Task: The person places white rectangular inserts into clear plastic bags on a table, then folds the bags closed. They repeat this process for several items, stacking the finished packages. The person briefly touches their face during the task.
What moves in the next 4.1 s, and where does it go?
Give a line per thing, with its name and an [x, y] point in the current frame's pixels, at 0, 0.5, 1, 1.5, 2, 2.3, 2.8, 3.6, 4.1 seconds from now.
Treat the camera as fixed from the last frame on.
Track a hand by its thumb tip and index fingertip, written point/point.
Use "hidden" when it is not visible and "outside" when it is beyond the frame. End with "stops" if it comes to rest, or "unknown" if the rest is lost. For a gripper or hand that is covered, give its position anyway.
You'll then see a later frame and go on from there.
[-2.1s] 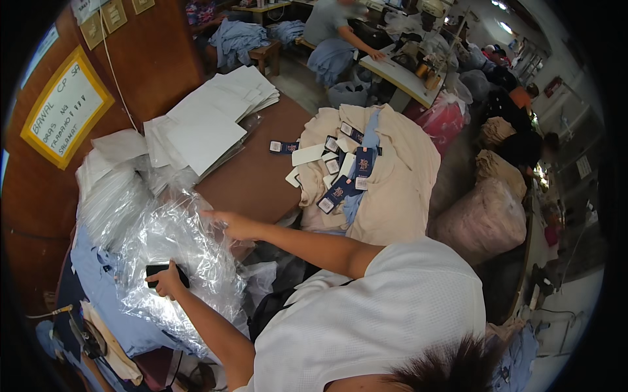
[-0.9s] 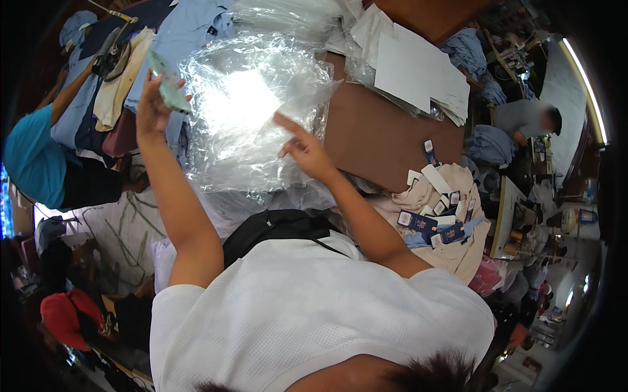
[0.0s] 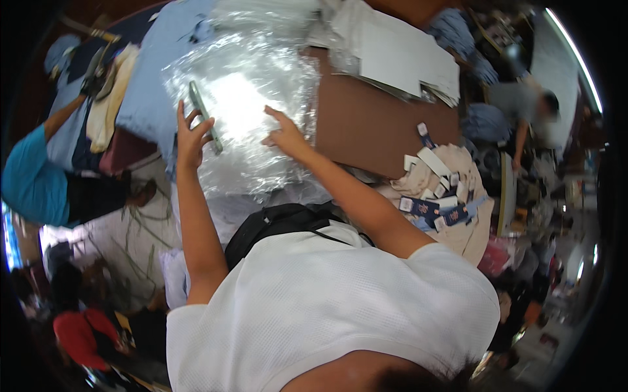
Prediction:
smartphone in green case: [205, 118] [234, 107] stops
clear plastic bag: hidden hidden hidden [345, 49] [369, 69] [374, 84] [368, 88] [371, 102] [366, 114]
white rectangular insert: hidden hidden hidden hidden [360, 45] [375, 73] [369, 81] [371, 91] [369, 101]
left hand: [211, 120]/[182, 104] [237, 115]/[220, 84] [337, 109]/[341, 85] [335, 79]/[344, 69] [342, 75]/[347, 72] [339, 124]/[342, 117] [356, 146]/[357, 126] [383, 114]/[391, 98] [363, 108]/[372, 92]
right hand: [270, 137]/[265, 109] [311, 127]/[310, 111] [409, 151]/[412, 142] [387, 95]/[390, 79] [387, 78]/[388, 64] [400, 76]/[406, 65] [395, 133]/[400, 126] [388, 157]/[404, 140] [369, 170]/[365, 163]

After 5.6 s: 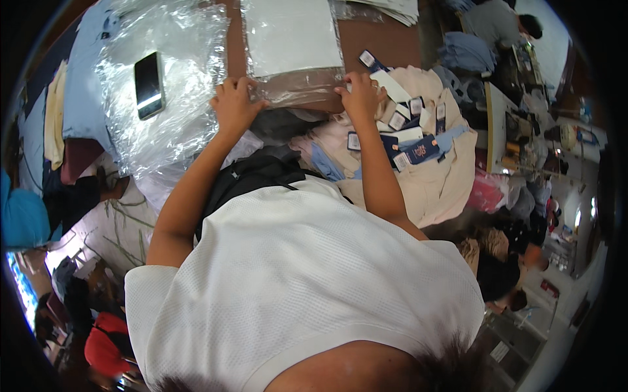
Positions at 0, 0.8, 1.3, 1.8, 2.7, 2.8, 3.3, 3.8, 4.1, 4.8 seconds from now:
smartphone in green case: [149, 85] [149, 85] [149, 85] [149, 85] [145, 89] [144, 87] [146, 70] [144, 73] [140, 80] [148, 82]
clear plastic bag: [292, 44] [304, 33] [289, 48] [256, 39] [126, 138] [132, 141] [140, 113] [153, 94] [169, 77] [161, 83]
white rectangular insert: [291, 34] [293, 32] [282, 58] hidden hidden hidden hidden hidden hidden hidden
beige shirt with tags: [417, 147] [417, 147] [417, 147] [417, 147] [417, 147] [417, 147] [417, 147] [417, 147] [417, 147] [412, 177]
left hand: [264, 102]/[250, 85] [297, 77]/[292, 76] [262, 50]/[234, 42] [226, 43]/[218, 32] [83, 176]/[77, 163] [90, 184]/[83, 171] [98, 146]/[93, 132] [119, 106]/[114, 96] [117, 111]/[107, 102] [150, 101]/[140, 83]
right hand: [341, 86]/[348, 81] [306, 76]/[298, 57] [310, 96]/[283, 81] unknown

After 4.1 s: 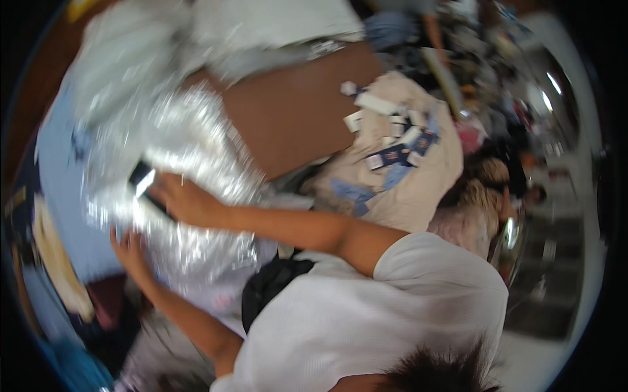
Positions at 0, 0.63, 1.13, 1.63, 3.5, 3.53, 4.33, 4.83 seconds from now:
clear plastic bag: [167, 176] [174, 188] stops
beige shirt with tags: [402, 157] [423, 165] [420, 160] [413, 169] [401, 159] stops
left hand: [134, 233]/[114, 226] [177, 208]/[159, 194] [377, 155]/[379, 138] [391, 165]/[389, 151] [332, 351]/[328, 349] [326, 368]/[324, 367] [300, 338]/[300, 337] [190, 362]/[186, 364]
right hand: [169, 208]/[156, 187] [426, 105]/[434, 95] [433, 97]/[434, 91] [436, 130]/[438, 121] [402, 265]/[391, 266] [396, 266]/[386, 266] [366, 177]/[356, 170] [282, 170]/[271, 164]

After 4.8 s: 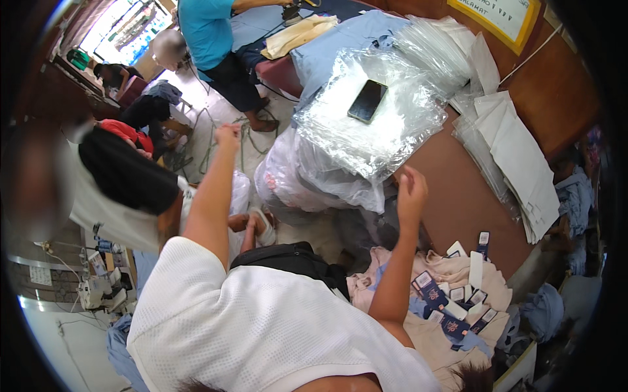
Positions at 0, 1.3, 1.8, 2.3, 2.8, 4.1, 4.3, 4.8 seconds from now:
clear plastic bag: hidden hidden [479, 148] [478, 152] [476, 157] [457, 159] [457, 166] [460, 169]
white rectangular insert: hidden hidden hidden [491, 130] [482, 150] [465, 154] [466, 159] [468, 162]
left hand: [229, 127]/[227, 124] [163, 150]/[157, 156] [362, 111]/[365, 99] [467, 139]/[461, 128] [438, 161]/[451, 155] [454, 192]/[467, 187] unknown
right hand: [406, 179]/[408, 170] [411, 159]/[418, 150] [492, 183]/[501, 172] [514, 182]/[522, 172] [461, 212]/[471, 210] [455, 211]/[458, 213] [455, 211]/[462, 211] [454, 212]/[455, 213]

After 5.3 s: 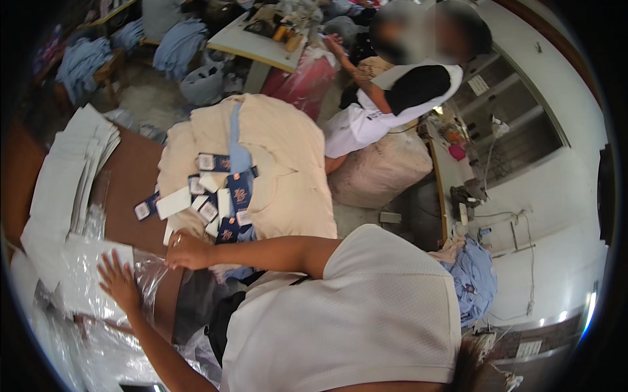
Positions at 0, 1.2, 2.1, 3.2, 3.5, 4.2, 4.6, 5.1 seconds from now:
clear plastic bag: [110, 281] [127, 279] [134, 284] [128, 280] [130, 279] [133, 277] [135, 284] [152, 289]
white rectangular insert: [96, 277] [106, 302] [123, 313] [124, 309] [125, 307] [128, 298] [137, 320] [160, 340]
left hand: [124, 267]/[111, 253] [124, 271]/[106, 261] [184, 338]/[173, 323] [171, 325]/[171, 332] [172, 324]/[166, 332] [141, 314]/[140, 309] [151, 319]/[151, 311] [136, 323]/[134, 321]
right hand: [174, 268]/[169, 265] [190, 287]/[185, 291] [190, 259]/[184, 259] [177, 257]/[178, 249] [176, 251]/[172, 248] [176, 288]/[166, 291] [179, 294]/[168, 295] [186, 298]/[181, 306]

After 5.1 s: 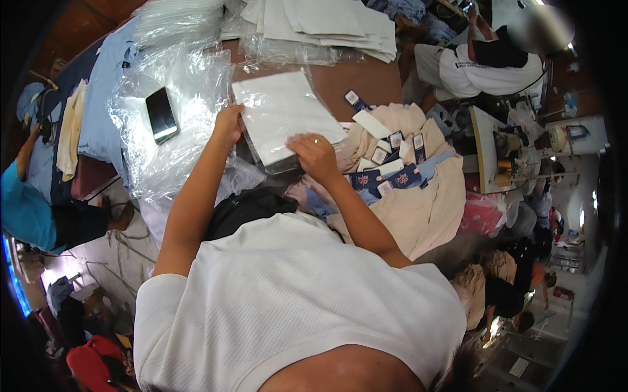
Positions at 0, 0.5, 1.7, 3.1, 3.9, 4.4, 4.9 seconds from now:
clear plastic bag: [280, 120] [267, 89] [118, 140] [174, 112] stops
white rectangular insert: [289, 114] outside outside hidden hidden hidden hidden
clear plastic bag: hidden hidden hidden [269, 42] [293, 84] [286, 87] [287, 87]
white rectangular insert: hidden hidden hidden [274, 18] [288, 69] [283, 72] [285, 74]
left hand: [242, 105]/[243, 104] [221, 110]/[213, 98] [108, 197]/[97, 177] [248, 64]/[252, 47] [313, 96]/[319, 78] [300, 104]/[310, 89] [299, 101]/[310, 88]
right hand: [300, 149]/[292, 144] [412, 43]/[414, 28] [159, 112]/[174, 90] [296, 58]/[289, 50] [329, 110]/[335, 94] [328, 122]/[332, 114] [332, 119]/[331, 114]

